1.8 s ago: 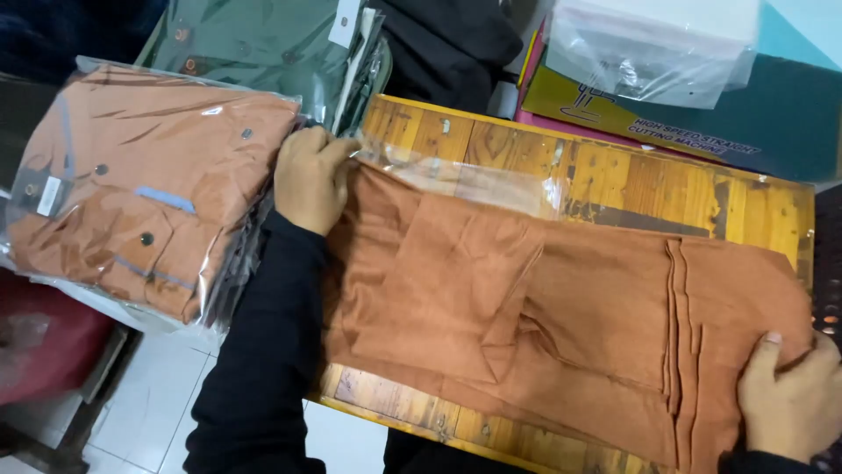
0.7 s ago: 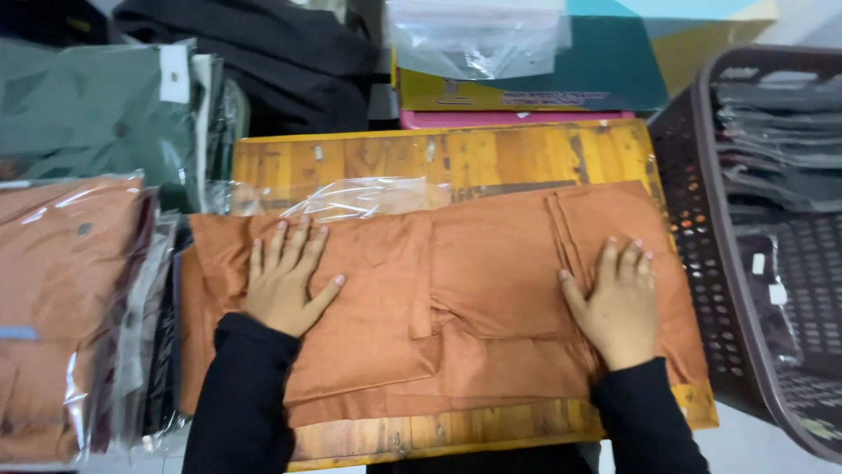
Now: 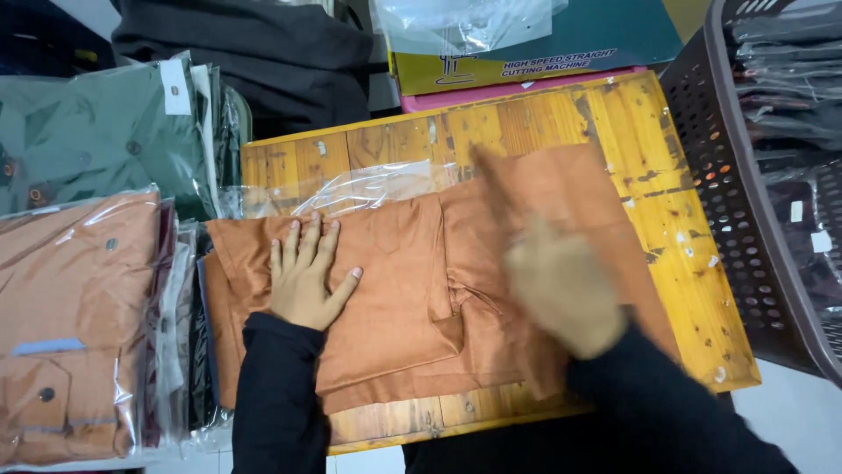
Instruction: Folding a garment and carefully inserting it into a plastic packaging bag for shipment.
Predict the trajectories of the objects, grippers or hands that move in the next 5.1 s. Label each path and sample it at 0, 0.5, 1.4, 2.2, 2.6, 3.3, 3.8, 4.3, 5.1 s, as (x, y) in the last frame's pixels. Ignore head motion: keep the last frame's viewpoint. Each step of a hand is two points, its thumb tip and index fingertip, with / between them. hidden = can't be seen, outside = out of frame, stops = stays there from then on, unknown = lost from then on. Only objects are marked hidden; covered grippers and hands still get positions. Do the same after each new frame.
orange shirt with blue trim: (441, 290) (421, 273) (482, 279) (490, 269) (481, 269) (499, 265) (514, 289) (517, 281) (516, 275)
left hand: (358, 271)/(336, 220) (509, 334)/(490, 289) (492, 313)/(475, 255) (443, 260)/(449, 238) (410, 272)/(393, 229) (514, 343)/(501, 275) (562, 198)/(560, 177) (544, 150)/(541, 157) (547, 147)/(539, 128)
right hand: (529, 254)/(531, 264) (640, 232)/(652, 236) (611, 246)/(620, 257) (508, 319)/(495, 229) (540, 273)/(552, 224) (604, 195)/(602, 200) (587, 184)/(586, 173) (575, 180)/(570, 183) (565, 275)/(574, 234)

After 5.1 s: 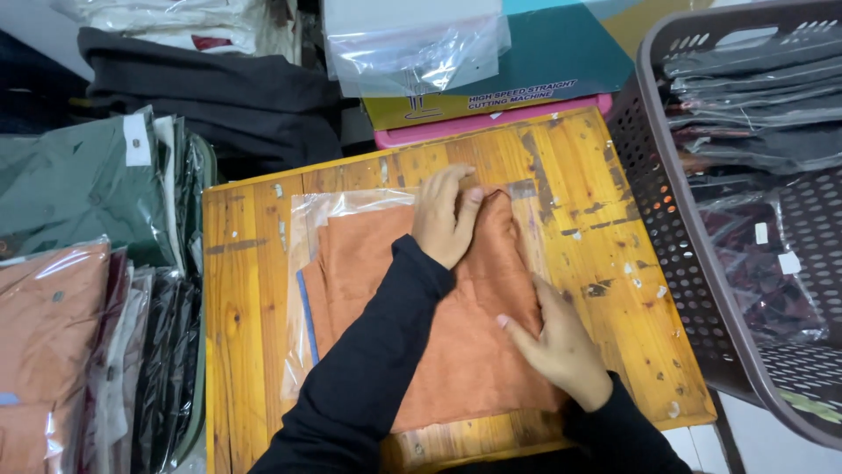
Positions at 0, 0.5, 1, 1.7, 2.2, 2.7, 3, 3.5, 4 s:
orange shirt with blue trim: (454, 316) (431, 312) (504, 307) (555, 317) (555, 327) (550, 307) (560, 175) (492, 302) (494, 295)
clear plastic packaging bag: (362, 203) (362, 203) (321, 263) (317, 280) (319, 259) stops
left hand: (475, 191)/(472, 172) (312, 316)/(292, 279) (311, 320)/(292, 284) (438, 281)/(411, 269) (472, 274)/(459, 260) (465, 268)/(455, 223) (400, 207)/(377, 150) (308, 310)/(336, 272) (377, 306)/(356, 277)
right hand: (502, 315)/(513, 273) (491, 290)/(495, 275) (576, 289)/(573, 268) (648, 319)/(645, 318) (635, 328)/(642, 322) (644, 322)/(649, 288) (683, 272)/(692, 240) (635, 363)/(584, 318) (537, 412)/(547, 357)

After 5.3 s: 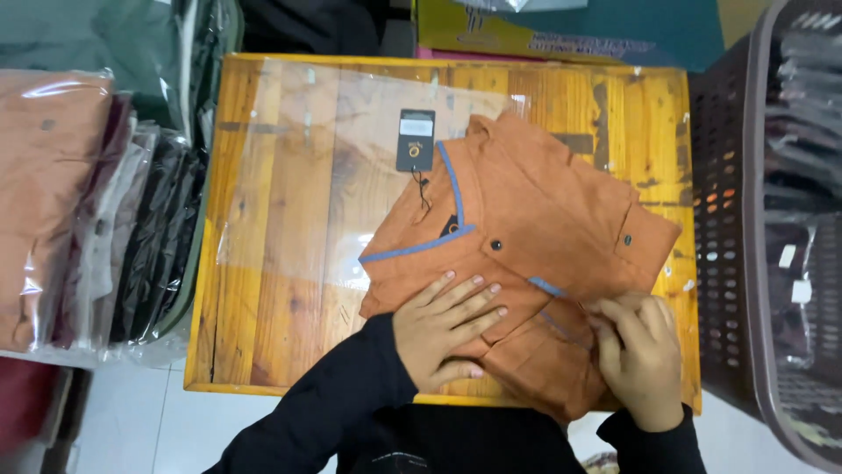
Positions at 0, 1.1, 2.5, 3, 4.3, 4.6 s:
orange shirt with blue trim: (526, 257) (597, 246) (484, 246) (487, 244) (517, 252) (472, 264)
left hand: (485, 375)/(504, 311) (551, 151)/(545, 141) (381, 303)/(378, 298) (385, 273)/(380, 228) (479, 345)/(493, 309) (443, 338)/(438, 317)
right hand: (599, 314)/(593, 306) (628, 210)/(634, 207) (431, 309)/(420, 302) (430, 319)/(413, 300) (582, 278)/(588, 255) (597, 174)/(600, 145)

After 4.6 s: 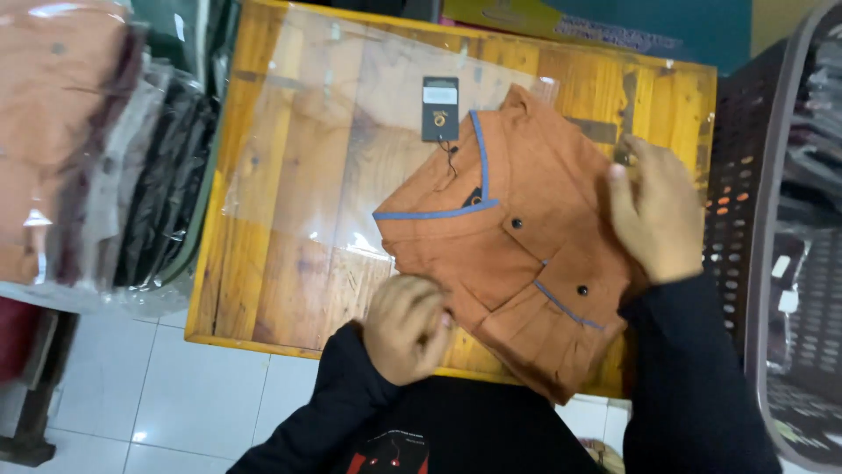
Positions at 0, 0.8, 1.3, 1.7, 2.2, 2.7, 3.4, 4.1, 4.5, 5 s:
orange shirt with blue trim: (520, 244) (550, 271) (554, 267) (550, 259) (435, 253) (435, 253) (435, 253) (546, 253) (567, 261) (542, 274)
clear plastic packaging bag: (362, 138) (357, 148) (355, 131) (345, 116) (349, 39) outside (361, 55) (372, 85) (382, 110) (368, 106)
left hand: (450, 318)/(446, 297) (316, 184)/(308, 128) (449, 178)/(442, 126) (418, 155)/(424, 128) (355, 59)/(367, 18) (374, 87)/(379, 68) (344, 133)/(346, 101) (388, 137)/(404, 112) (448, 180)/(460, 141) (436, 158)/(448, 125)
right hand: (618, 169)/(625, 140) (647, 204)/(653, 240) (655, 207)/(662, 250) (650, 208)/(662, 248) (512, 159)/(569, 86) (466, 12)/(460, 9) (397, 88)/(375, 81) (609, 161)/(636, 131) (646, 154)/(636, 171) (496, 146)/(498, 93)

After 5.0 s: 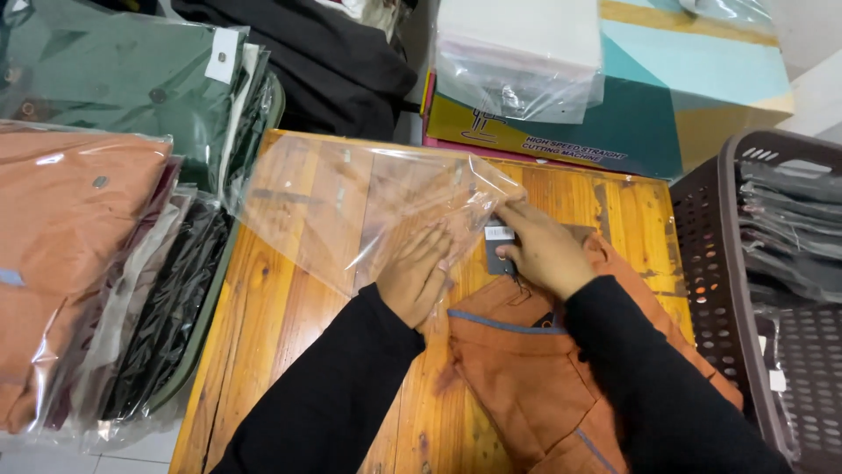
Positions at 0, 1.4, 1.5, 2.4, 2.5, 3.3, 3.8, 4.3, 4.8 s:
orange shirt with blue trim: (559, 375) (581, 367) (581, 365) (535, 358) (538, 359) (531, 349) (538, 326) (545, 332) (553, 321)
clear plastic packaging bag: (375, 217) (382, 213) (381, 211) (403, 212) (407, 211) (402, 205) (409, 203) (398, 204) (400, 206)
left hand: (445, 264)/(453, 234) (453, 273)/(457, 242) (455, 272)/(460, 242) (465, 290)/(491, 257) (470, 297)/(496, 266) (470, 294)/(488, 267) (468, 291)/(486, 264) (456, 307)/(467, 270) (421, 306)/(419, 290)
right hand: (497, 251)/(495, 206) (616, 260)/(625, 272) (617, 263)/(630, 277) (497, 270)/(507, 255) (496, 262)/(520, 241) (533, 260)/(542, 246) (548, 235)/(572, 206) (437, 376)/(449, 336) (512, 338)/(493, 310)

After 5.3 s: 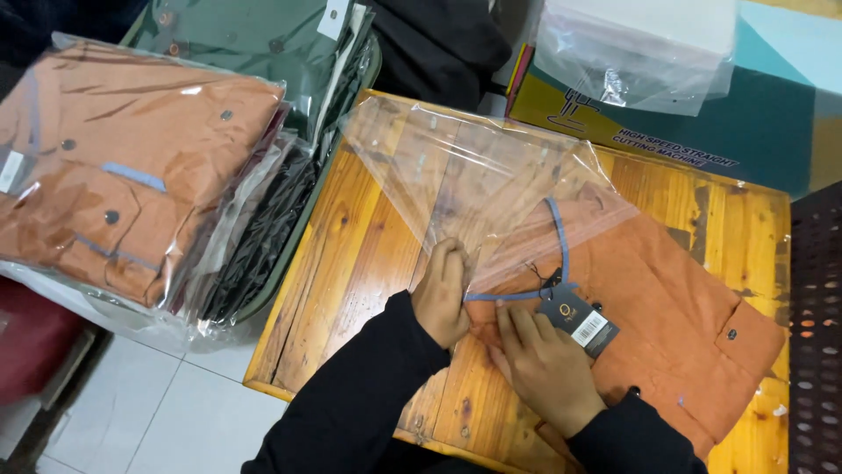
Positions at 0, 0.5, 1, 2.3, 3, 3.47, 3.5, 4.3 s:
orange shirt with blue trim: (625, 323) (623, 317) (615, 304) (577, 319) (554, 354) (570, 339) (570, 338) (579, 332)
clear plastic packaging bag: (487, 184) (492, 183) (496, 177) (505, 183) (561, 188) (560, 178) stops
left hand: (467, 279)/(470, 265) (462, 282)/(460, 282) (469, 276)/(460, 284) (469, 278)/(462, 272) (464, 253)/(486, 224) (605, 263)/(639, 207) (611, 260)/(645, 196) (637, 248)/(666, 213)
right hand: (489, 344)/(502, 310) (513, 307)/(505, 280) (477, 285)/(484, 270) (638, 259)/(659, 237) (655, 268)/(666, 257) (675, 282)/(694, 246) (678, 285)/(696, 249) (661, 255)/(758, 219)

